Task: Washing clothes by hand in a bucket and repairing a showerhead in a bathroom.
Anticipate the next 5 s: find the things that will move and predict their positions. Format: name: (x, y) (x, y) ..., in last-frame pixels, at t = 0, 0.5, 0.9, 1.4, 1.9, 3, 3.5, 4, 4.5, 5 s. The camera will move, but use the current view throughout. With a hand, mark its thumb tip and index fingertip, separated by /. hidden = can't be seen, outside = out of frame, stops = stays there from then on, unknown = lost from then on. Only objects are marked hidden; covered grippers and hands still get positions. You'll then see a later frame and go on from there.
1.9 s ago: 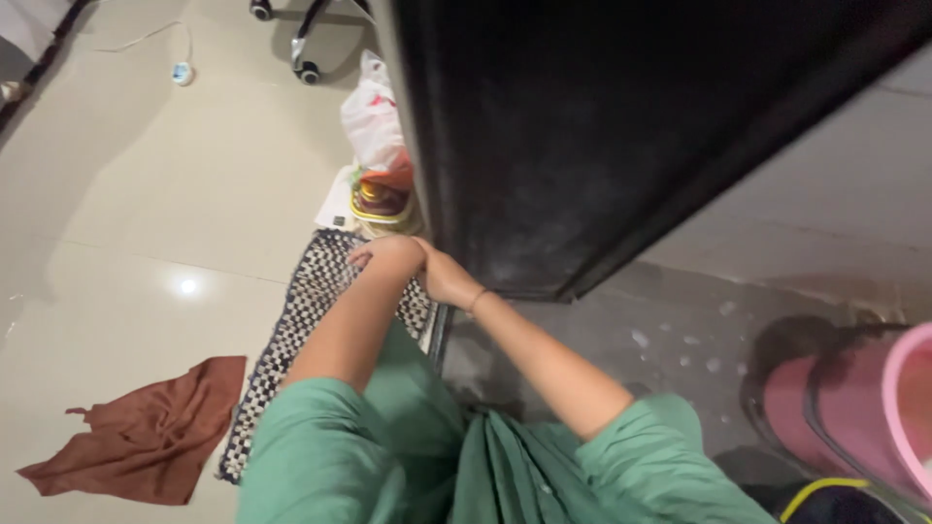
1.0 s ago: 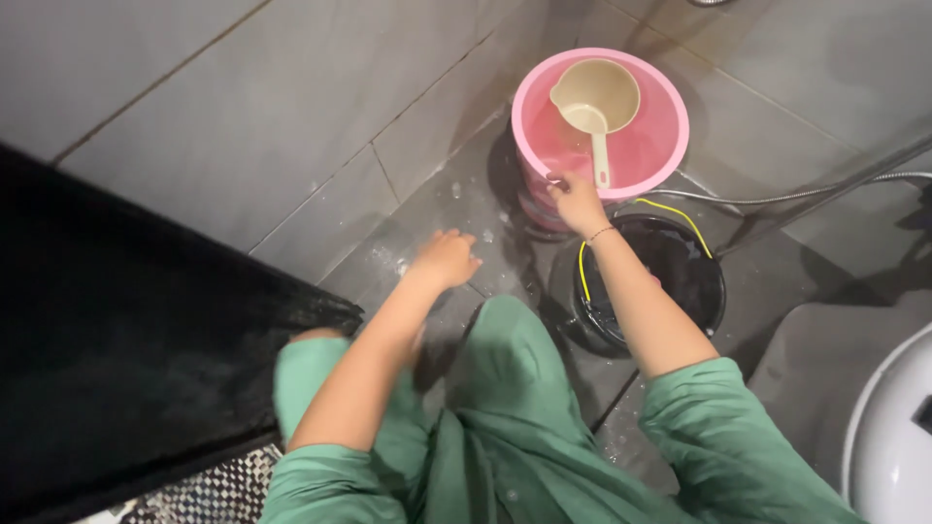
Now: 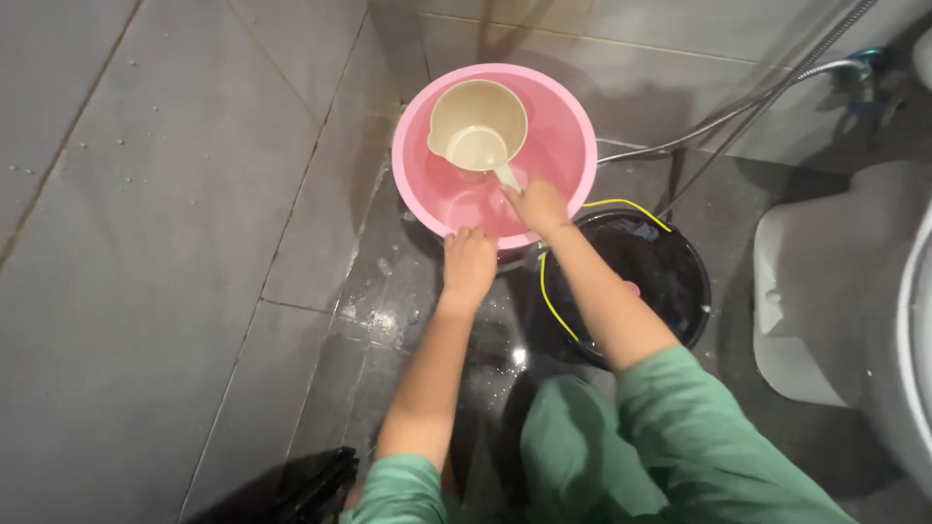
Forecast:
cream plastic water dipper: (478, 130) (481, 154) (508, 127) (820, 247) (741, 482) (755, 406) (559, 107) (482, 172) (576, 176) (637, 422)
left hand: (493, 250)/(493, 244) (496, 235)/(499, 223) (517, 199)/(510, 205) (678, 259)/(677, 257) (696, 380)/(696, 376) (651, 383)/(661, 376) (578, 269)/(585, 250) (463, 257)/(459, 253) (416, 343)/(412, 334) (386, 393)/(380, 383)
right hand: (507, 188)/(527, 177) (518, 190)/(520, 185) (533, 185)/(540, 204) (788, 352)/(781, 365) (726, 521)/outside (729, 517)/(737, 515) (585, 215)/(592, 199) (493, 214)/(478, 213) (617, 278)/(616, 287) (670, 490)/(671, 503)

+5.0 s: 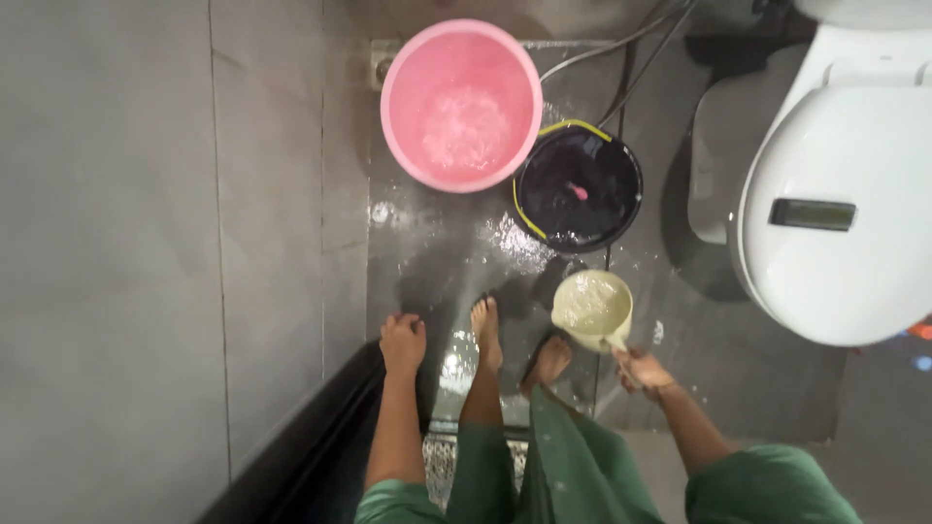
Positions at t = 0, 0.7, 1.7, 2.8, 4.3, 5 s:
cream plastic water dipper: (593, 309) (624, 307) (545, 131) (451, 77) stops
left hand: (422, 324)/(416, 317) (519, 215)/(520, 221) (491, 181)/(466, 162) outside unknown
right hand: (614, 347)/(615, 353) (609, 341)/(615, 347) (557, 226)/(571, 210) unknown

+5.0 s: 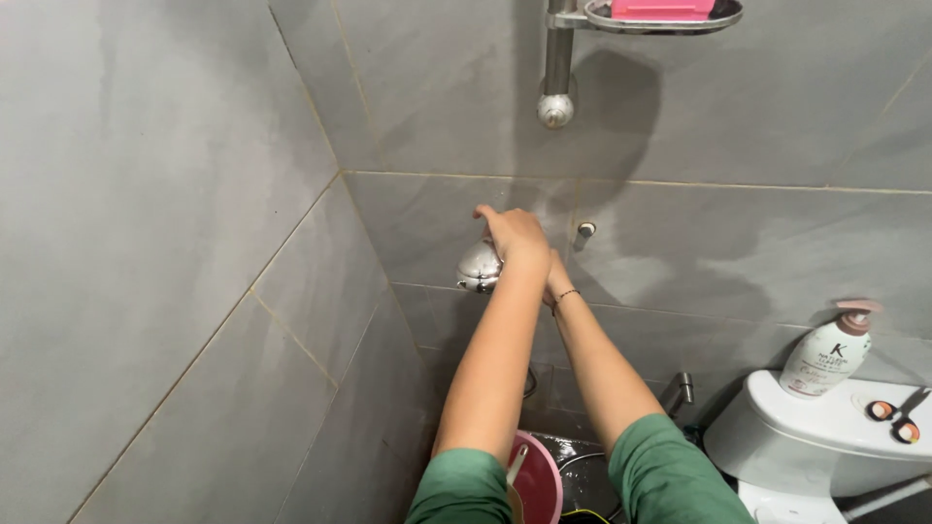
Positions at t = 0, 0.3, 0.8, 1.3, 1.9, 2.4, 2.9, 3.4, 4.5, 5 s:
chrome showerhead: (482, 265) (476, 266) (471, 261) (473, 268) (472, 268) (470, 266) (472, 268) (470, 266) (455, 268) (493, 269)
left hand: (521, 234)/(508, 238) (514, 232)/(503, 236) (521, 246)/(506, 238) (512, 239)/(503, 241) (510, 232)/(504, 241) (508, 234)/(502, 237) (510, 233)/(503, 238) (509, 231)/(499, 234) (516, 240)/(500, 232) (506, 243)/(488, 237)
right hand: (527, 244)/(518, 247) (524, 246)/(515, 251) (515, 263)/(514, 240) (513, 262)/(525, 227) (510, 263)/(520, 245) (511, 262)/(519, 246) (515, 259)/(520, 247) (515, 260)/(519, 248) (534, 243)/(534, 251) (532, 240)/(535, 250)

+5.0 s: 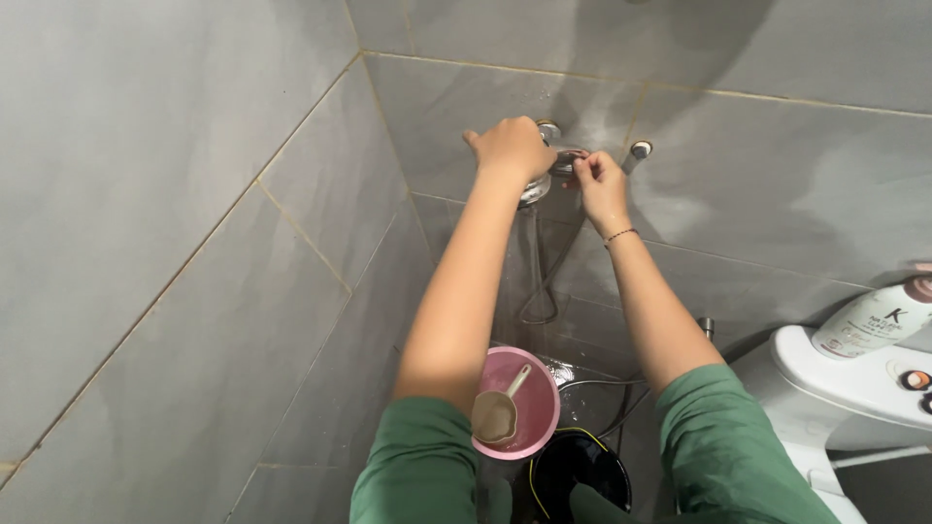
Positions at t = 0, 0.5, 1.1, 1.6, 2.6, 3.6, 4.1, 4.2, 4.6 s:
chrome showerhead: (530, 186) (493, 173) (496, 164) (506, 167) (532, 169) (531, 172) (544, 231) stops
left hand: (551, 156)/(529, 148) (559, 153)/(540, 151) (550, 139)/(538, 132) (562, 141)/(546, 130) (564, 141)/(549, 133) (536, 124)/(525, 120) (552, 182)/(533, 187) stops
right hand: (578, 158)/(579, 169) (577, 161)/(587, 164) (572, 158)/(569, 166) (572, 160)/(568, 169) (567, 166)/(560, 167) (566, 160)/(568, 152) (568, 167)/(566, 169) stops

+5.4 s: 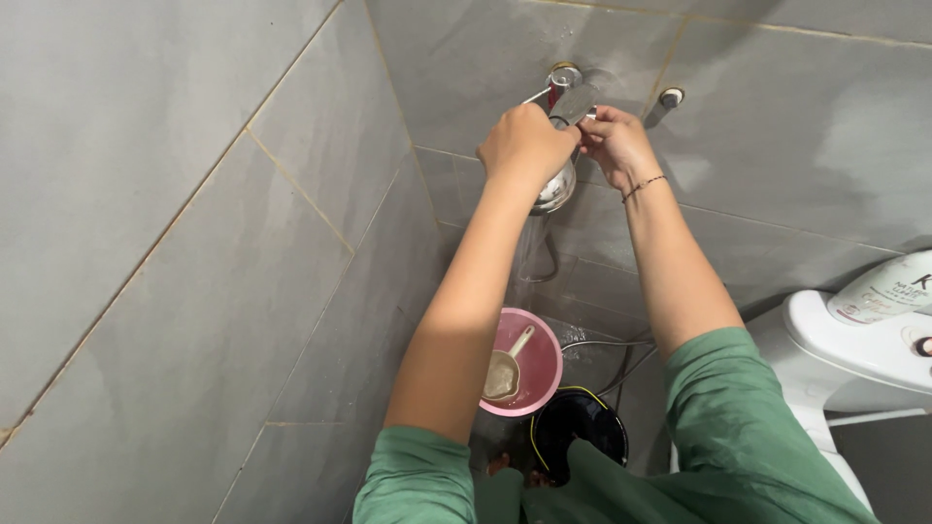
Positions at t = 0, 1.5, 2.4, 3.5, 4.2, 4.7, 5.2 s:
chrome showerhead: (550, 186) (536, 162) (536, 162) (536, 162) hidden hidden hidden
left hand: (571, 134)/(544, 137) (482, 281)/(473, 289) (465, 411)/(449, 413) (496, 370)/(480, 359) outside outside outside
right hand: (584, 119)/(581, 115) (591, 245)/(585, 247) (606, 285)/(599, 284) (571, 290)/(563, 290) outside/(363, 511) outside outside

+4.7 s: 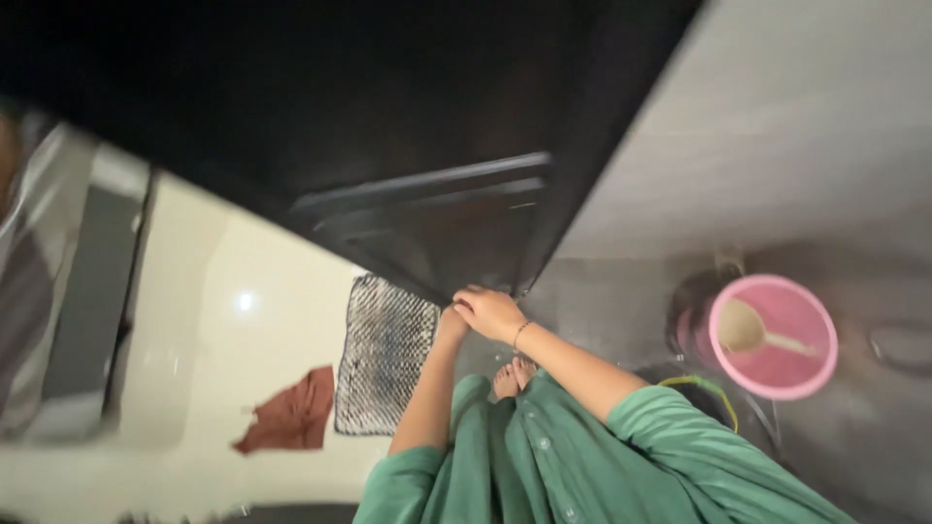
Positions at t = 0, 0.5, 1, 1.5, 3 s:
left hand: (476, 303)/(476, 301) (402, 335)/(401, 343) (344, 307)/(346, 319) (334, 276)/(332, 278) (341, 220)/(376, 213)
right hand: (456, 307)/(456, 301) (379, 338)/(375, 330) (334, 320)/(334, 312) (355, 281)/(365, 275) (434, 241)/(460, 231)

